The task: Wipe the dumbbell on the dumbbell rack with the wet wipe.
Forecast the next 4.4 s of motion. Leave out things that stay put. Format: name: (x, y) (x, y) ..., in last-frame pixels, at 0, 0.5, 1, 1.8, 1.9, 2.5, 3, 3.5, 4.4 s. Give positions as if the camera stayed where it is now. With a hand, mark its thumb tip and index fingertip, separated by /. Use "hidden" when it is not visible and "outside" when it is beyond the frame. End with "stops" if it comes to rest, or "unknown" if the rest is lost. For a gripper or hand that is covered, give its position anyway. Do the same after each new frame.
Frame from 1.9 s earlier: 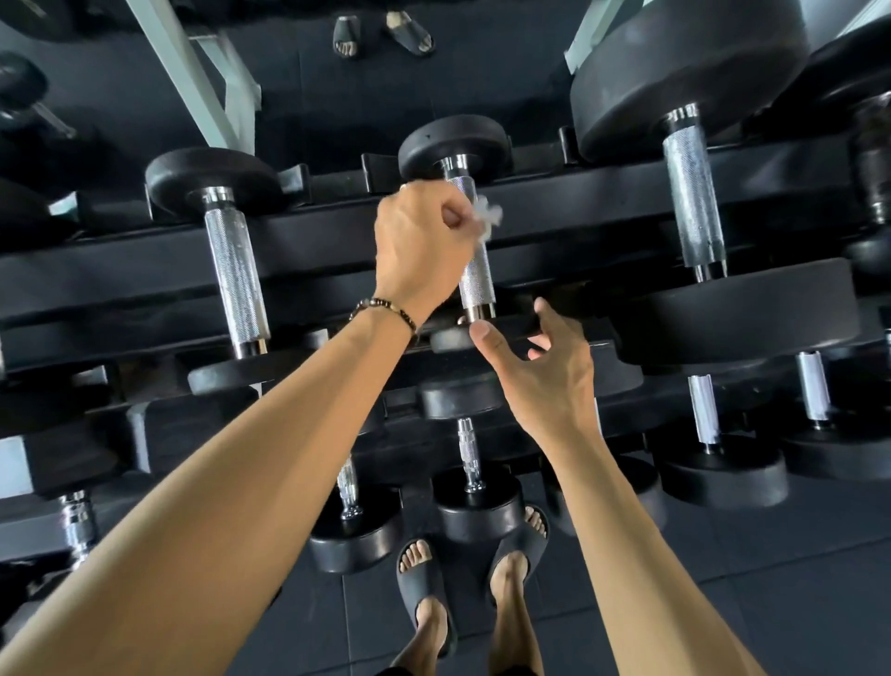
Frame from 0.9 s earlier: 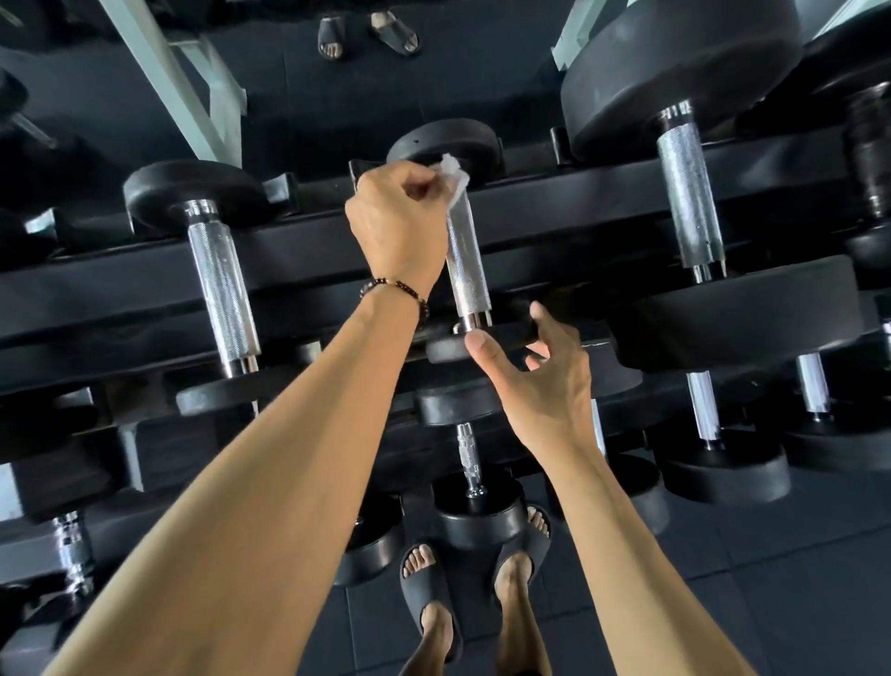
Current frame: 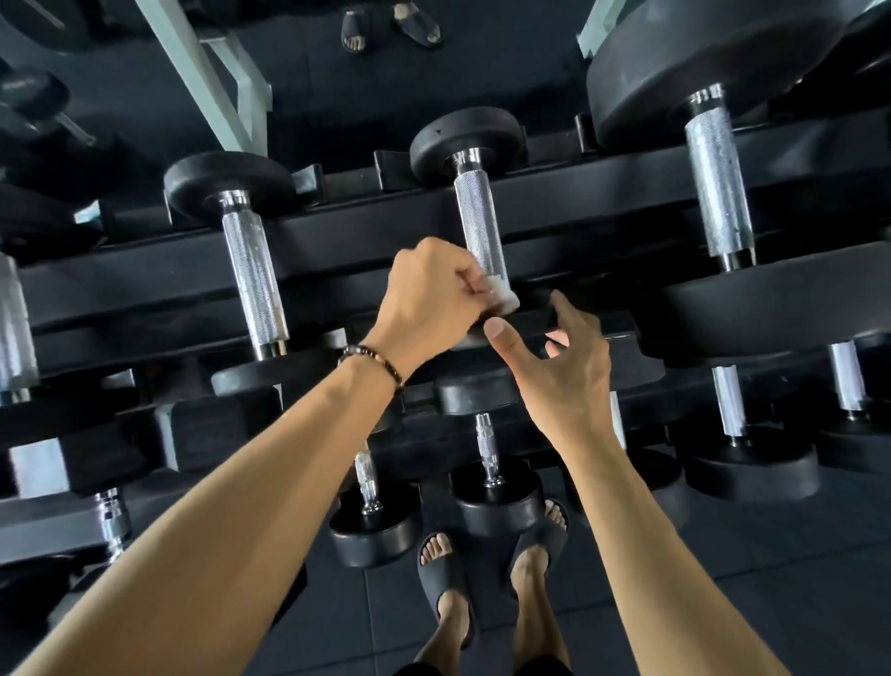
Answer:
small crumpled white wet wipe: (501, 295) (473, 254) (491, 294) (478, 239) (471, 202) (474, 243) (457, 183) (486, 256) (492, 252)
left hand: (493, 292)/(485, 297) (464, 256)/(463, 248) (479, 293)/(482, 307) (479, 239)/(481, 239) (468, 200)/(457, 195) (477, 255)/(474, 245) (460, 204)/(454, 186) (484, 273)/(497, 253) (480, 263)/(504, 247)
right hand: (491, 319)/(556, 285) (492, 318)/(556, 284) (496, 318)/(557, 285) (501, 318)/(558, 283) (503, 317)/(560, 283) (538, 310)/(568, 282) (533, 311)/(566, 283) (540, 308)/(571, 282) (530, 310)/(568, 282)

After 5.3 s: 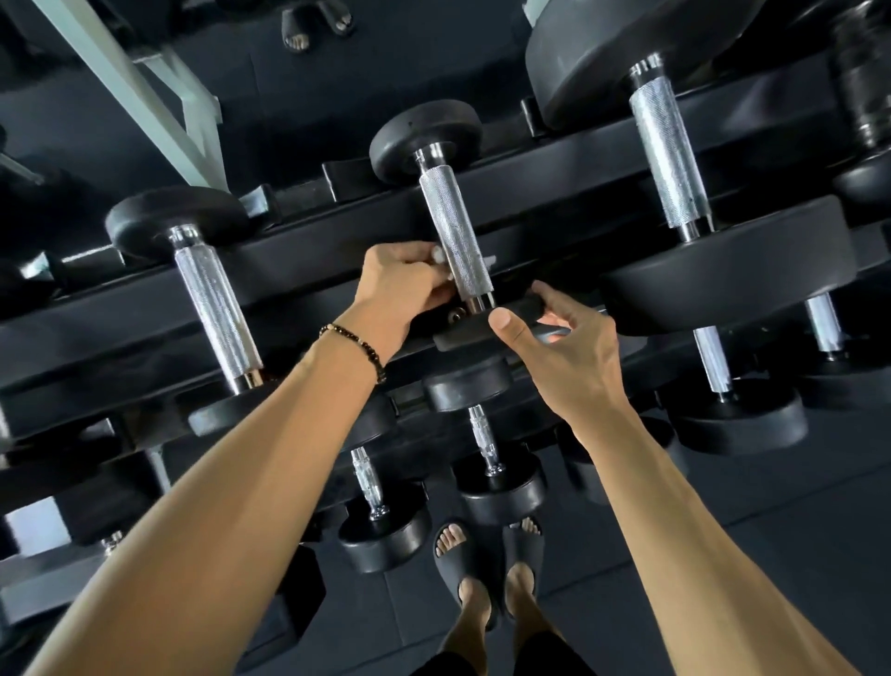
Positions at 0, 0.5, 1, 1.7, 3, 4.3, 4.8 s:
small crumpled white wet wipe: (451, 259) (372, 326) (265, 371) (186, 247) (220, 358) (212, 360) (202, 338)
left hand: (446, 277)/(456, 261) (363, 339)/(365, 318) (205, 387)/(206, 375) (226, 407)/(219, 410) (226, 406)/(216, 411) (211, 411)/(203, 414) (210, 411)/(205, 411)
right hand: (493, 307)/(535, 275) (412, 343)/(427, 291) (287, 371)/(258, 359) (195, 244)/(193, 251) (245, 345)/(225, 361) (239, 354)/(212, 368) (217, 331)/(207, 345)

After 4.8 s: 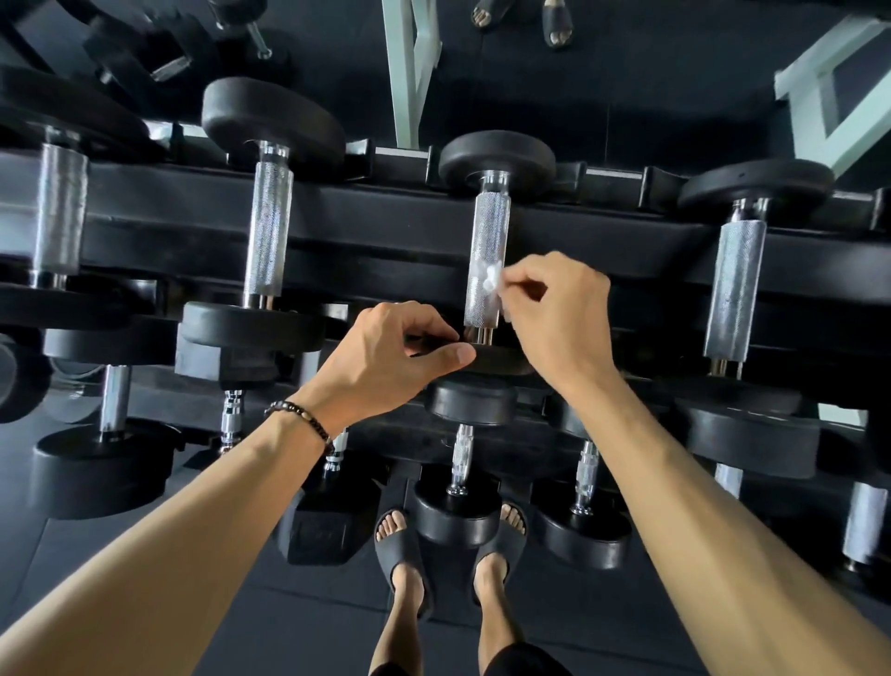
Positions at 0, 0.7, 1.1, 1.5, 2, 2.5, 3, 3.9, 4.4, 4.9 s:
small crumpled white wet wipe: (490, 280) (501, 251) (488, 313) (484, 312) (481, 275) (477, 283) (489, 206) (531, 304) (518, 265) (511, 209)
left hand: (469, 348)/(458, 345) (465, 348)/(457, 345) (474, 351)/(459, 345) (500, 355)/(466, 351) (465, 349)/(448, 344) (460, 348)/(443, 343) (461, 346)/(446, 340) (530, 357)/(477, 353) (498, 273)/(511, 260) (495, 205)/(505, 218)
right hand: (505, 280)/(490, 288) (521, 259)/(502, 265) (513, 322)/(494, 328) (511, 317)/(493, 315) (498, 286)/(486, 288) (477, 290)/(473, 310) (485, 214)/(483, 202) (538, 296)/(530, 294) (548, 288)/(531, 280) (519, 334)/(516, 330)

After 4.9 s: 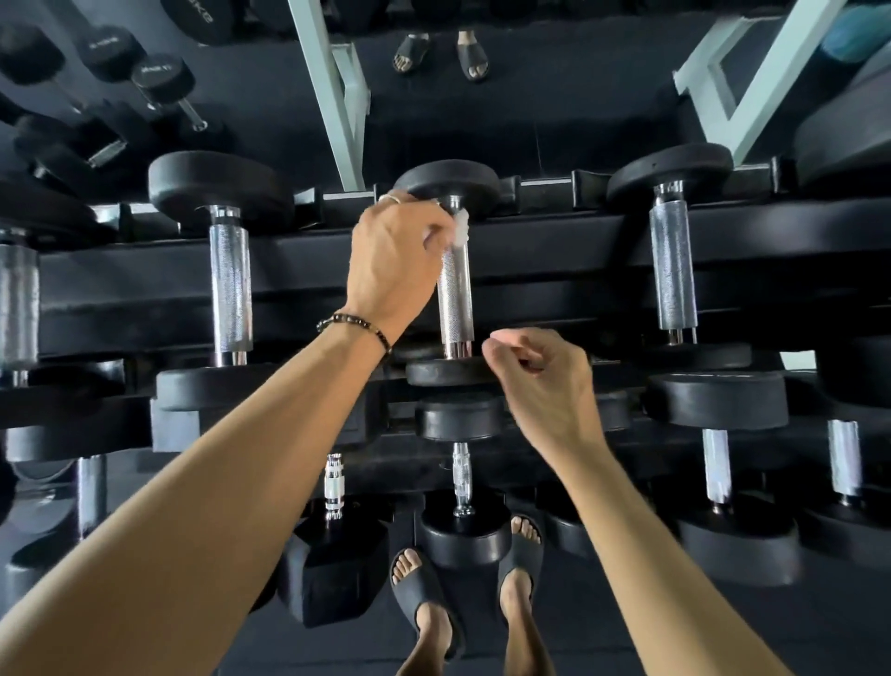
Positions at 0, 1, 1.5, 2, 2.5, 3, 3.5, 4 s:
small crumpled white wet wipe: (458, 227) (466, 267) (465, 286) (468, 293) (457, 319) (468, 297) (466, 210) (471, 242)
left hand: (442, 226)/(454, 236) (444, 265)/(463, 268) (451, 278)/(458, 285) (464, 288)/(451, 288) (453, 324)/(437, 318) (464, 294)/(459, 294) (463, 205)/(455, 199) (468, 241)/(457, 233)
right hand: (488, 340)/(486, 337) (469, 353)/(472, 346) (467, 354)/(478, 347) (463, 354)/(479, 345) (419, 351)/(510, 326) (450, 350)/(521, 322) (447, 355)/(508, 325) (470, 351)/(526, 332)

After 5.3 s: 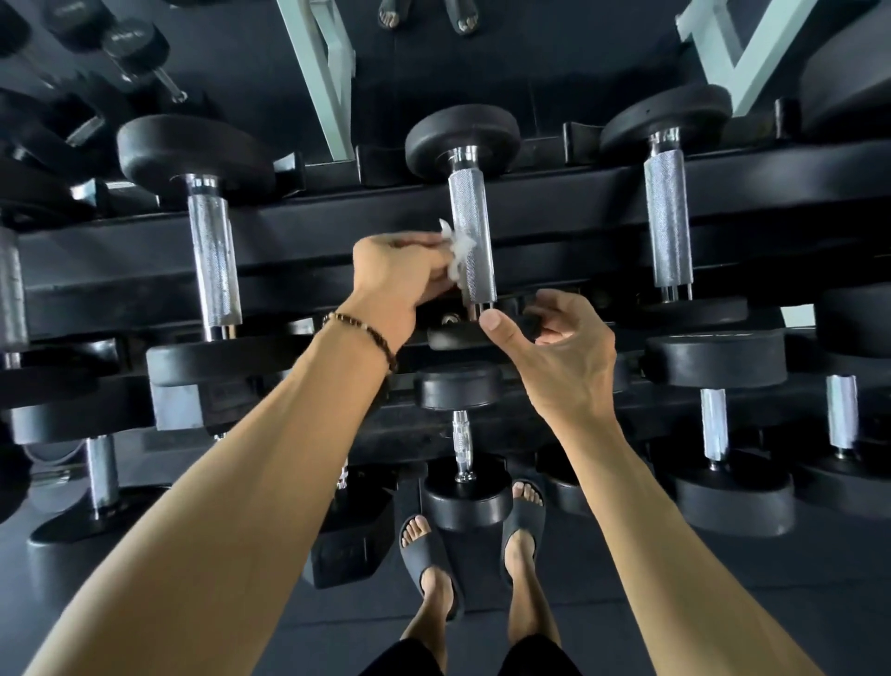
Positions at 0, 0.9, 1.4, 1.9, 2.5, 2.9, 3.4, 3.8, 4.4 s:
small crumpled white wet wipe: (458, 250) (446, 186) (464, 260) (463, 276) (464, 195) (461, 264) (453, 295) (390, 307) (273, 311)
left hand: (451, 262)/(449, 247) (448, 196)/(455, 193) (463, 258)/(454, 254) (449, 296)/(468, 278) (444, 226)/(465, 198) (454, 279)/(466, 257) (446, 309)/(464, 296) (379, 312)/(379, 295) (194, 306)/(207, 297)
right hand: (486, 313)/(533, 289) (476, 316)/(531, 283) (471, 314)/(524, 289) (477, 312)/(527, 288) (471, 316)/(528, 288) (467, 314)/(528, 290) (466, 311)/(529, 288) (402, 323)/(428, 259) (280, 321)/(263, 325)

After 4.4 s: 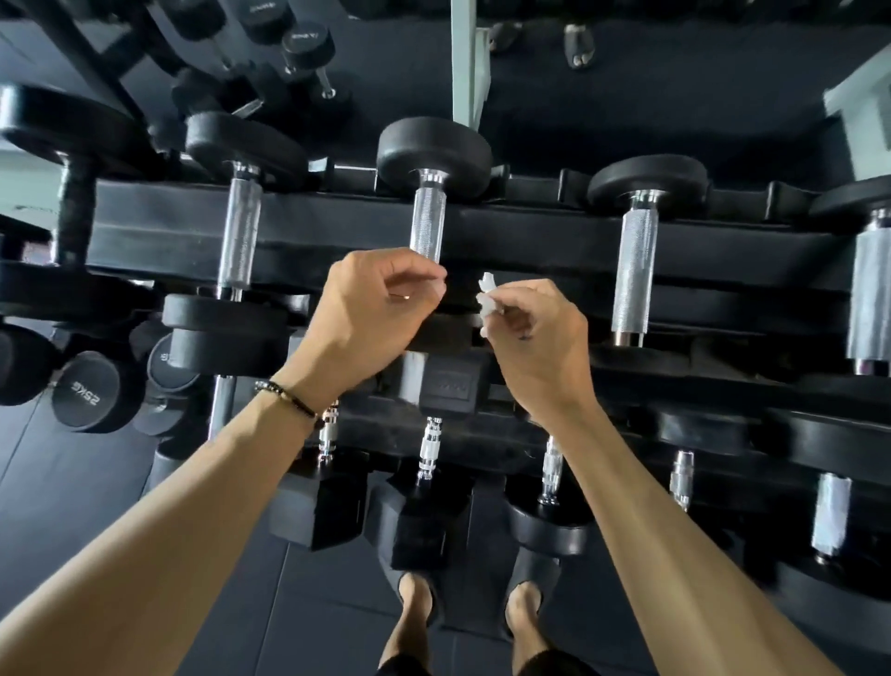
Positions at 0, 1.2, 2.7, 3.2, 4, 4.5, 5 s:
small crumpled white wet wipe: (487, 301) (432, 219) (419, 297) (428, 236) (438, 185) (443, 213) (444, 260)
left hand: (436, 283)/(447, 278) (409, 307)/(404, 313) (416, 309)/(401, 317) stops
right hand: (489, 312)/(476, 312) (440, 235)/(426, 244) (433, 302)/(420, 300) (432, 233)/(427, 239) (451, 191)/(436, 198) (450, 225)/(432, 218) (454, 264)/(439, 256)

